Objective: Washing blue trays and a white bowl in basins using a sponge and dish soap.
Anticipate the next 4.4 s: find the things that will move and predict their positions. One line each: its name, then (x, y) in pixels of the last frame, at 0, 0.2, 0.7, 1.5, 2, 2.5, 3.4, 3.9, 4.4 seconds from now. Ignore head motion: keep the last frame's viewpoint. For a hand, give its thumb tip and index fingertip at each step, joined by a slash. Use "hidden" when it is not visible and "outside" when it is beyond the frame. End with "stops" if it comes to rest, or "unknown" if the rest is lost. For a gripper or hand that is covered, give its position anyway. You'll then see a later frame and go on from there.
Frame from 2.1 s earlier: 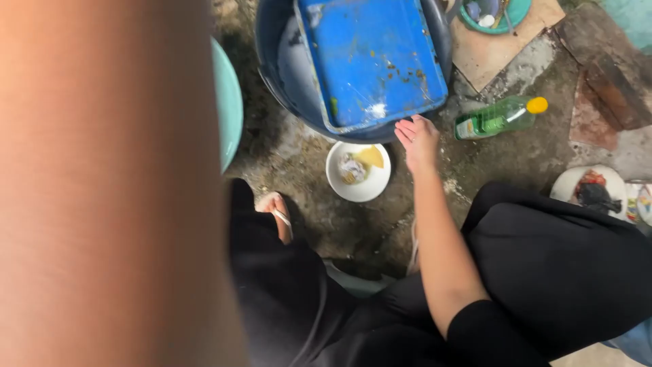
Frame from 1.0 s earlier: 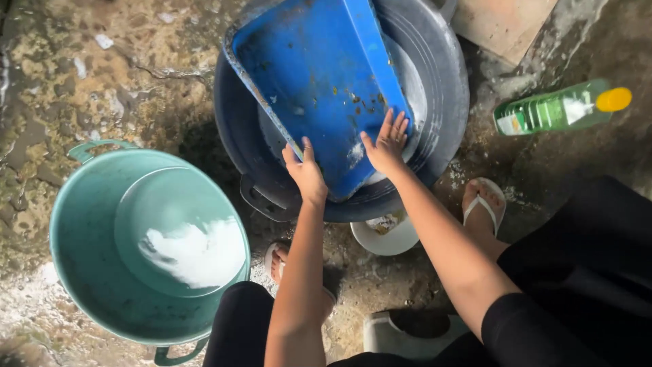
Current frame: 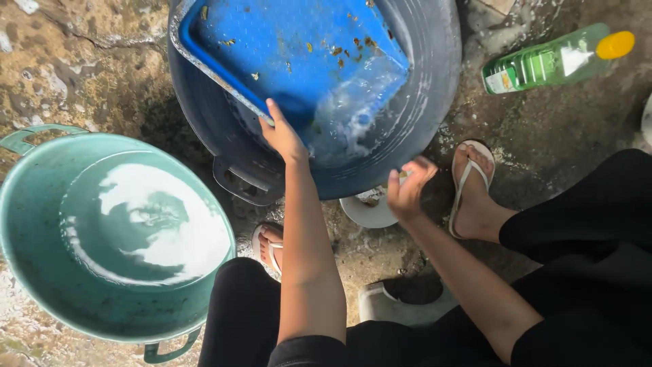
blue rectangular tray: (293, 56) (298, 56) (295, 66) (226, 86) (211, 125) (193, 194) outside (99, 235) (127, 219)
yellow sponge with scouring pad: (373, 196) (373, 196) (370, 204) (394, 170) (327, 179) (314, 227) (161, 247) (221, 219) (285, 219)
large teal basin: (117, 236) (117, 236) (117, 236) (117, 236) (117, 236) (138, 266) (136, 310) outside outside
left hand: (272, 103)/(273, 100) (267, 107)/(276, 104) (269, 111)/(261, 108) (242, 104)/(221, 104) (198, 121)/(192, 125) (260, 251)/(242, 251) outside outside (223, 270)/(212, 253)
right hand: (394, 172)/(402, 161) (384, 185)/(406, 170) (359, 204)/(363, 190) (379, 156)/(385, 141) (318, 138)/(317, 134) (316, 172)/(325, 153) (174, 211)/(176, 201) (225, 207)/(228, 196) (294, 206)/(299, 195)

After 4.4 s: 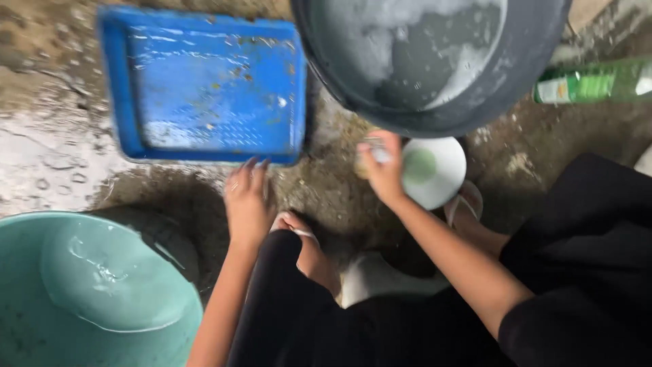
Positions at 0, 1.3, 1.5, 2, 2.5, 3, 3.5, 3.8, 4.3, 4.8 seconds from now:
blue rectangular tray: (207, 88) (207, 88) (210, 77) (187, 74) (172, 73) (167, 80) (175, 85) (178, 85) (171, 85) (185, 79)
yellow sponge with scouring pad: (372, 155) (379, 143) (322, 114) (293, 113) (281, 74) (271, 129) (296, 105) (327, 110) (280, 142) (276, 146)
left hand: (264, 192)/(257, 168) (345, 168)/(350, 142) (310, 156)/(289, 131) (304, 157)/(296, 148) (289, 164)/(282, 158) (275, 163)/(268, 149) (275, 165)/(268, 153) (264, 170)/(259, 154) (286, 170)/(284, 161) (289, 178)/(288, 166)
right hand: (358, 146)/(366, 137) (364, 158)/(368, 137) (327, 130)/(329, 103) (305, 132)/(290, 123) (295, 113)/(284, 104) (292, 144)/(275, 133) (308, 134)/(288, 124) (336, 126)/(315, 111) (297, 156)/(276, 148) (285, 133)/(280, 124)

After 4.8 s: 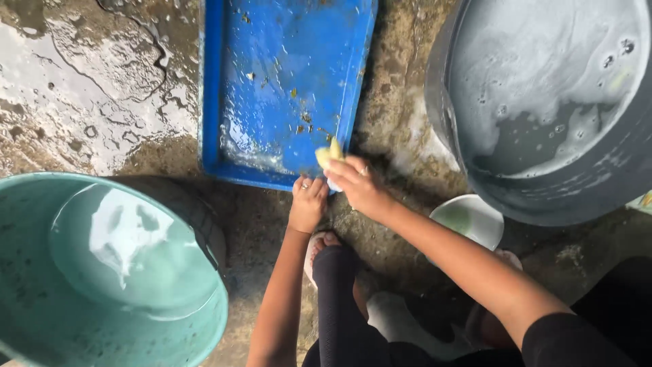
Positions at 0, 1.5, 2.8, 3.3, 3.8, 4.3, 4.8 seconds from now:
blue rectangular tray: (285, 80) (274, 92) (314, 96) (312, 98) (306, 91) (312, 96) (318, 90)
yellow sponge with scouring pad: (331, 163) (371, 97) (338, 82) (333, 107) (307, 44) (310, 20) (259, 101)
left hand: (325, 192)/(328, 180) (313, 177)/(315, 154) (251, 162)/(204, 161) (251, 166)/(204, 162) (254, 171)/(209, 168) (258, 171)/(214, 171) (263, 170)/(221, 171)
right hand: (344, 152)/(343, 142) (375, 117)/(361, 100) (340, 106)/(325, 73) (330, 121)/(324, 116) (315, 80)/(313, 66) (313, 43)/(311, 24) (261, 103)/(260, 100)

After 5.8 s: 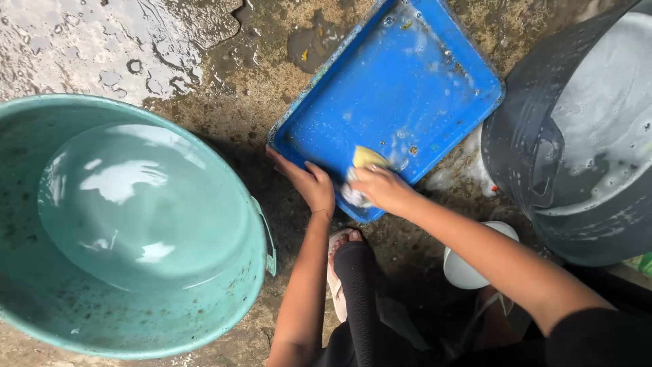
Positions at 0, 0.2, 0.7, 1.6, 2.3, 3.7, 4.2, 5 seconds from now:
blue rectangular tray: (387, 104) (383, 104) (379, 104) (388, 81) (391, 86) (375, 89) (378, 69) (378, 69)
yellow sponge with scouring pad: (363, 173) (347, 155) (408, 130) (373, 162) (362, 135) (400, 143) (446, 148) (446, 148)
left hand: (309, 163)/(268, 150) (307, 163)/(267, 149) (307, 161)/(268, 149) (303, 138)/(262, 123) (303, 137)/(264, 120) (316, 155)/(277, 147) (573, 168)/(573, 122) (405, 81)/(414, 90)
right hand: (357, 183)/(349, 180) (347, 179)/(342, 177) (390, 154)/(392, 152) (362, 188)/(363, 178) (350, 166)/(341, 156) (397, 182)/(384, 165) (614, 159)/(586, 146) (525, 102)/(506, 95)

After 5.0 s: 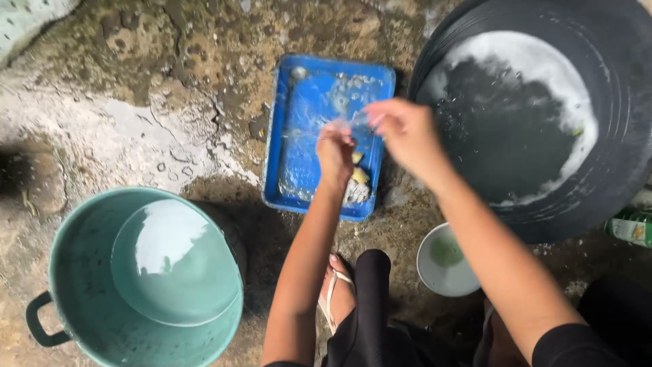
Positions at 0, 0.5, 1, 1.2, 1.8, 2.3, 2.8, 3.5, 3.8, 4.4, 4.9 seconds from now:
blue rectangular tray: (328, 133) (328, 133) (328, 133) (328, 133) (310, 100) (289, 79) (306, 86) (332, 127) (336, 128) (336, 130) (328, 136)
yellow sponge with scouring pad: (358, 177) (358, 177) (358, 177) (333, 141) (318, 145) (344, 127) (377, 176) (430, 241) (422, 224) (364, 182) (364, 171)
left hand: (334, 122)/(342, 127) (329, 144)/(327, 139) (339, 136)/(352, 138) (315, 153)/(324, 152) (278, 158)/(266, 159) (285, 138)/(282, 132) (292, 135)/(285, 127) (298, 185)/(295, 183) (367, 203)/(354, 185) (323, 203)/(311, 202) (327, 205)/(329, 214)
right hand: (387, 120)/(375, 118) (496, 120)/(490, 120) (351, 141)/(345, 157) (339, 162)/(333, 156) (332, 168)/(330, 140) (344, 148)/(352, 126) (387, 190)/(396, 172) (425, 257)/(444, 229) (410, 242)/(424, 218) (365, 203)/(371, 177) (366, 201)/(360, 190)

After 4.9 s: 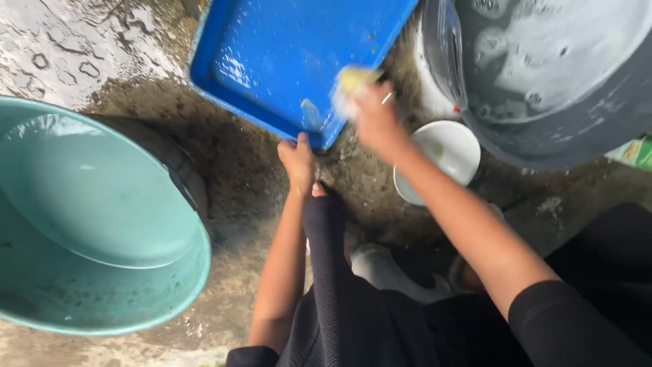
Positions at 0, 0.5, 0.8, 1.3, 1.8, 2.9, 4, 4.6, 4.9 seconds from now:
blue rectangular tray: (301, 43) (296, 40) (268, 34) (259, 27) (261, 35) (255, 35) (264, 28) (258, 34) (264, 33)
yellow sponge with scouring pad: (352, 90) (330, 95) (376, 62) (350, 115) (338, 130) (364, 29) (321, 121) (325, 119) (366, 84)
left hand: (305, 137)/(307, 148) (273, 136)/(272, 137) (239, 128)/(224, 126) (322, 123)/(328, 113) (303, 133)/(311, 124) (308, 139)/(317, 127) (309, 152)/(300, 135) (308, 131)/(309, 121) (305, 132)/(309, 119)
right hand: (356, 129)/(348, 116) (341, 115)/(332, 96) (380, 87)/(377, 61) (364, 128)/(351, 107) (359, 137)/(341, 123) (380, 62)/(361, 37) (344, 122)/(328, 113) (344, 129)/(330, 113) (378, 104)/(362, 87)

